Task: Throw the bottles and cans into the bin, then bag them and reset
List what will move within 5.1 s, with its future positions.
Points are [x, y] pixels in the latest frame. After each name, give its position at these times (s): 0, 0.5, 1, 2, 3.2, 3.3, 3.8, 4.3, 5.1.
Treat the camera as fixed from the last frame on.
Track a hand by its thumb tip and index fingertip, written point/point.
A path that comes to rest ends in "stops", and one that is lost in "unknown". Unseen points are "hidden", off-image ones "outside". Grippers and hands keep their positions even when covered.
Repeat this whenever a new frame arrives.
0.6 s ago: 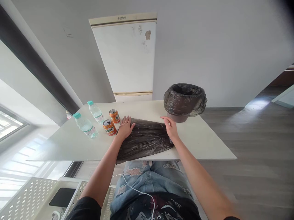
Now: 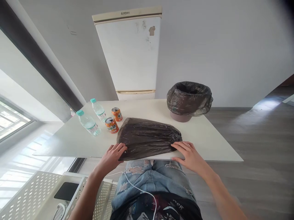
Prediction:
spare black trash bag: [148, 139] [151, 142] [151, 139] [151, 140] [149, 140] [149, 139] [149, 140] [150, 139] [170, 137]
left hand: [120, 159]/[127, 151] [118, 155]/[122, 151] [129, 130]/[128, 126] [147, 144]/[145, 132] [166, 144]/[164, 133] [161, 142]/[160, 132] [131, 139]/[129, 130] [123, 141]/[120, 136] [134, 143]/[136, 139]
right hand: [172, 158]/[171, 145] [188, 157]/[185, 157] [176, 133]/[175, 133] [159, 145]/[158, 133] [170, 142]/[167, 133] [170, 142]/[167, 133] [170, 142]/[167, 133] [179, 139]/[183, 140] [196, 134]/[197, 132]

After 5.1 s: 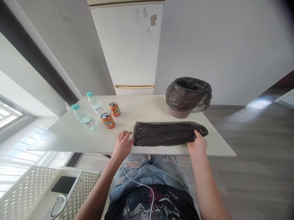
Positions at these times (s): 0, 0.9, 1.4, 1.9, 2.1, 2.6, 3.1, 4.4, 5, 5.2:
spare black trash bag: [168, 133] [153, 132] [149, 134] [149, 134] [149, 135] [149, 135] [148, 137] [150, 138] [146, 136] [145, 137]
left hand: [132, 138]/[133, 134] [138, 143]/[138, 135] [136, 137]/[137, 130] [146, 136]/[145, 126] [146, 136]/[145, 126] [146, 135]/[145, 123] [137, 156]/[139, 140] [146, 143]/[148, 139] [142, 134]/[142, 129] [147, 141]/[149, 132]
right hand: [193, 130]/[194, 128] [142, 134]/[145, 122] [157, 127]/[154, 121] [153, 133]/[153, 125] [153, 134]/[153, 126] [154, 133]/[153, 125] [162, 158]/[158, 141] [162, 133]/[161, 131] [152, 143]/[149, 137] [151, 139]/[148, 132]

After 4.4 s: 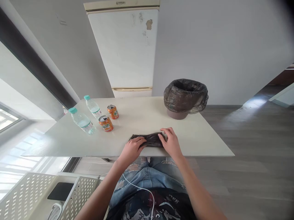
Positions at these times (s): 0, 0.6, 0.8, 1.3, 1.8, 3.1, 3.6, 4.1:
spare black trash bag: [149, 140] [145, 138] [144, 139] [144, 137] [144, 138] [142, 149] [155, 137] [149, 142]
left hand: [145, 145]/[147, 142] [141, 136]/[141, 131] [146, 144]/[148, 134] [146, 144]/[147, 133] [143, 144]/[144, 132] [143, 144]/[140, 140] [146, 137]/[148, 132] [141, 147]/[145, 146]
right hand: [161, 135]/[160, 132] [151, 145]/[148, 140] [151, 141]/[147, 135] [148, 141]/[147, 132] [149, 139]/[148, 130] [144, 156]/[141, 165] [162, 144]/[161, 139] [158, 150]/[153, 146]

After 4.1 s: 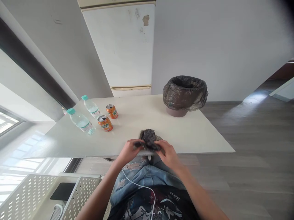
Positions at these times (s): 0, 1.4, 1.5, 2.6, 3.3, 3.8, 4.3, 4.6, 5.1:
spare black trash bag: [149, 140] [177, 129] [192, 129] [196, 132] stops
mauve plastic waste bin: [181, 100] [181, 100] [181, 100] [180, 100] [143, 111] [141, 113] stops
black bin liner bag: [185, 93] [185, 93] [185, 93] [184, 93] [145, 103] [143, 108] stops
left hand: [141, 146]/[144, 144] [129, 132]/[133, 130] [129, 132]/[133, 130] [129, 132]/[133, 130] [129, 133]/[133, 131] [129, 133]/[132, 131] [129, 133]/[132, 132] [129, 133]/[132, 131] [120, 133]/[123, 137]
right hand: [158, 148]/[153, 144] [175, 132]/[176, 125] [187, 130]/[189, 125] [182, 94]/[182, 88] [139, 107]/[134, 103] [150, 115]/[153, 105] [163, 114]/[162, 117] [158, 116]/[157, 118] [158, 117]/[156, 118]

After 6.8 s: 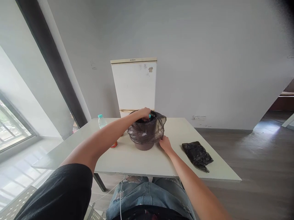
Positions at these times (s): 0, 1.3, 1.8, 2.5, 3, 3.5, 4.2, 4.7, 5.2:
clear water bottle with teal cap: [102, 123] [99, 112] [139, 108] [140, 114] [141, 118] stops
orange soda can: [119, 130] [119, 130] [119, 130] [119, 130] [119, 130] [119, 130] [119, 130] [119, 130] [117, 109]
left hand: [148, 122]/[149, 118] [103, 101]/[98, 99] [139, 99]/[140, 96] [140, 121]/[144, 117] [119, 131]/[113, 125] unknown

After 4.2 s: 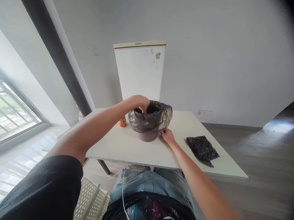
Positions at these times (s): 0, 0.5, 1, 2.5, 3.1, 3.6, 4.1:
black bin liner bag: [150, 117] [150, 117] [150, 117] [147, 112] [145, 107] [146, 104] [149, 105]
orange soda can: [123, 122] [123, 122] [120, 99] [139, 110] hidden hidden hidden
left hand: [144, 116]/[144, 112] [124, 118]/[123, 110] [122, 102]/[119, 96] [126, 110]/[124, 112] [123, 108]/[120, 102] [124, 96]/[124, 95] [114, 97]/[122, 100]
right hand: [162, 131]/[162, 135] [162, 131]/[162, 134] [162, 131]/[163, 135] [168, 112]/[167, 113] [167, 114]/[171, 106] [173, 100]/[170, 97] [182, 103]/[185, 99]

